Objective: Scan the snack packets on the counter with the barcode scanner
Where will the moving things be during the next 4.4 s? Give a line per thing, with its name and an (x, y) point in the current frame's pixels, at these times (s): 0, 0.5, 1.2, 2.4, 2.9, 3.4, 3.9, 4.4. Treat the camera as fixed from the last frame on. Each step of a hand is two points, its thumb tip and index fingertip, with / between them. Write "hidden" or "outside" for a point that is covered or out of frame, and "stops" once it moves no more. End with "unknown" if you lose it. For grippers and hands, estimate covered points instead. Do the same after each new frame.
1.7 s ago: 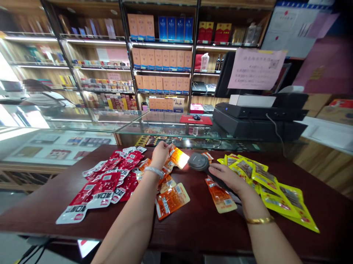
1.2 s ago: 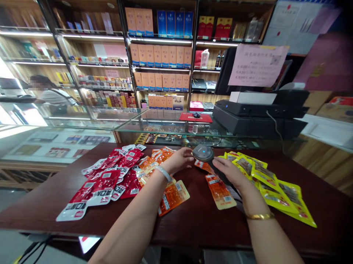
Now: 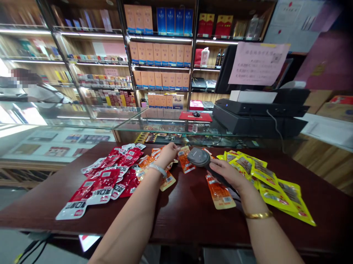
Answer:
orange snack packet: (185, 159) (207, 175) (207, 175) hidden hidden hidden hidden hidden
orange snack packet: hidden hidden (162, 154) (198, 167) (198, 167) (198, 167) (198, 167) hidden
orange snack packet: hidden hidden (173, 154) (173, 154) (177, 149) (182, 150) (183, 147) (194, 161)
left hand: (181, 149)/(179, 150) (168, 149)/(167, 146) (168, 150)/(159, 144) (181, 167)/(178, 152) (176, 143)/(176, 146) (177, 151)/(180, 148) (176, 148)/(180, 144) (190, 160)/(199, 156)
right hand: (207, 164)/(202, 165) (207, 163)/(202, 164) (205, 164)/(200, 162) (206, 163)/(202, 165) (208, 161)/(206, 166) (210, 160)/(208, 165) (208, 162)/(205, 169) (211, 160)/(210, 168)

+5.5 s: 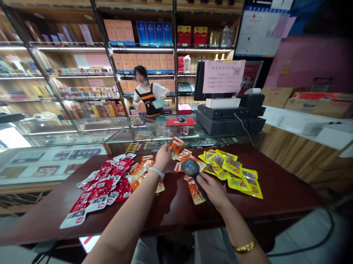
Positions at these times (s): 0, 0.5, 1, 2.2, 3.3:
black handheld barcode scanner: (191, 168) (199, 169) (187, 178) (196, 177) (184, 188)
orange snack packet: (176, 147) (187, 156) hidden hidden hidden
orange snack packet: hidden hidden hidden (154, 183) (169, 174)
left hand: (171, 147)/(170, 150) (188, 158)/(187, 155) (157, 181)/(150, 175) (189, 161)/(186, 154) (168, 175)/(164, 165)
right hand: (196, 176)/(195, 181) (205, 176)/(204, 184) (193, 187)/(192, 193) (202, 185)/(199, 189) (192, 195)/(193, 205)

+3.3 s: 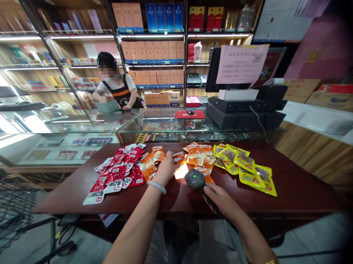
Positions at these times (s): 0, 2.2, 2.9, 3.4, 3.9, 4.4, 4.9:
black handheld barcode scanner: (195, 179) (213, 172) (215, 171) (217, 173) (212, 169) (219, 171) (213, 174)
orange snack packet: hidden (159, 151) (164, 150) (167, 149) (200, 148) (208, 158) hidden
left hand: (177, 166)/(173, 156) (204, 154)/(202, 152) (168, 151)/(159, 142) (168, 153)/(163, 148) (199, 148)/(195, 151) (208, 155)/(201, 161) unknown
right hand: (203, 186)/(204, 195) (220, 178)/(219, 187) (221, 178)/(220, 187) (224, 180)/(221, 186) (220, 178)/(217, 185) (226, 179)/(225, 189) (220, 181)/(219, 190)

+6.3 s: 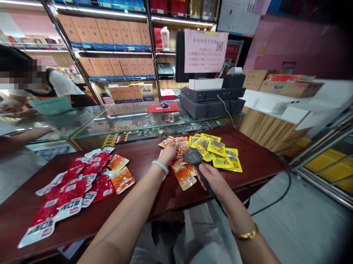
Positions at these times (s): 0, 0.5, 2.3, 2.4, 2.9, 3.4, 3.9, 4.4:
black handheld barcode scanner: (192, 157) (191, 167) (196, 161) (197, 161) (198, 156) (195, 146) (196, 157) (194, 159)
orange snack packet: (122, 179) (112, 181) hidden (173, 148) (179, 145) (179, 143) hidden hidden
orange snack packet: (118, 163) (118, 163) (118, 163) (118, 163) (118, 163) (118, 163) (118, 163) (136, 155)
right hand: (199, 165)/(199, 174) (198, 174)/(199, 184) (203, 168)/(202, 176) (203, 168)/(203, 177) (204, 163)/(203, 170) (201, 153)/(201, 162) (202, 164)/(201, 171) (200, 167)/(199, 174)

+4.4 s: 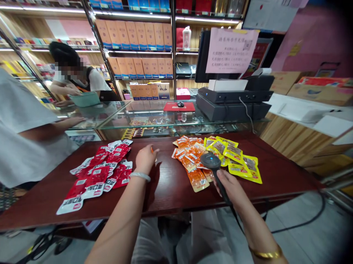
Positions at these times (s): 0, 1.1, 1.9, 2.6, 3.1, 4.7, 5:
black handheld barcode scanner: (211, 161) (212, 162) (197, 172) (191, 178) (192, 178) (181, 167) (182, 172)
orange snack packet: (153, 150) (201, 153) hidden hidden hidden hidden hidden
red and white snack packet: (123, 173) (123, 173) (123, 173) (127, 175) (155, 173) (168, 148) (168, 148)
left hand: (158, 152)/(152, 147) (195, 149)/(195, 151) (164, 164)/(161, 155) (141, 185)/(132, 172) (152, 174)/(145, 168) (156, 156)/(156, 149) (140, 185)/(141, 176)
right hand: (217, 170)/(214, 178) (220, 171)/(217, 180) (205, 181)/(204, 190) (197, 188)/(197, 195) (198, 188)/(197, 194) (185, 173)/(187, 181) (187, 180)/(187, 185)

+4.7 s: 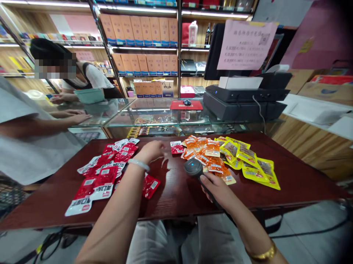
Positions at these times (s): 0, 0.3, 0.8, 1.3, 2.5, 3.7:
black handheld barcode scanner: (194, 168) (194, 174) (196, 165) (196, 169) (198, 175) (201, 177)
red and white snack packet: (150, 187) (149, 186) (173, 170) (177, 164) (183, 163) (183, 163)
red and white snack packet: hidden hidden hidden hidden (144, 149) (185, 170)
left hand: (165, 155)/(164, 148) (149, 186)/(150, 175) (177, 163)/(173, 160) (180, 156)/(176, 153) (148, 153)/(145, 142) (185, 177)/(184, 157)
right hand: (200, 175)/(200, 184) (201, 183)/(200, 188) (203, 173)/(204, 183) (203, 177)/(205, 186) (206, 185)/(206, 193) (210, 186)/(210, 195)

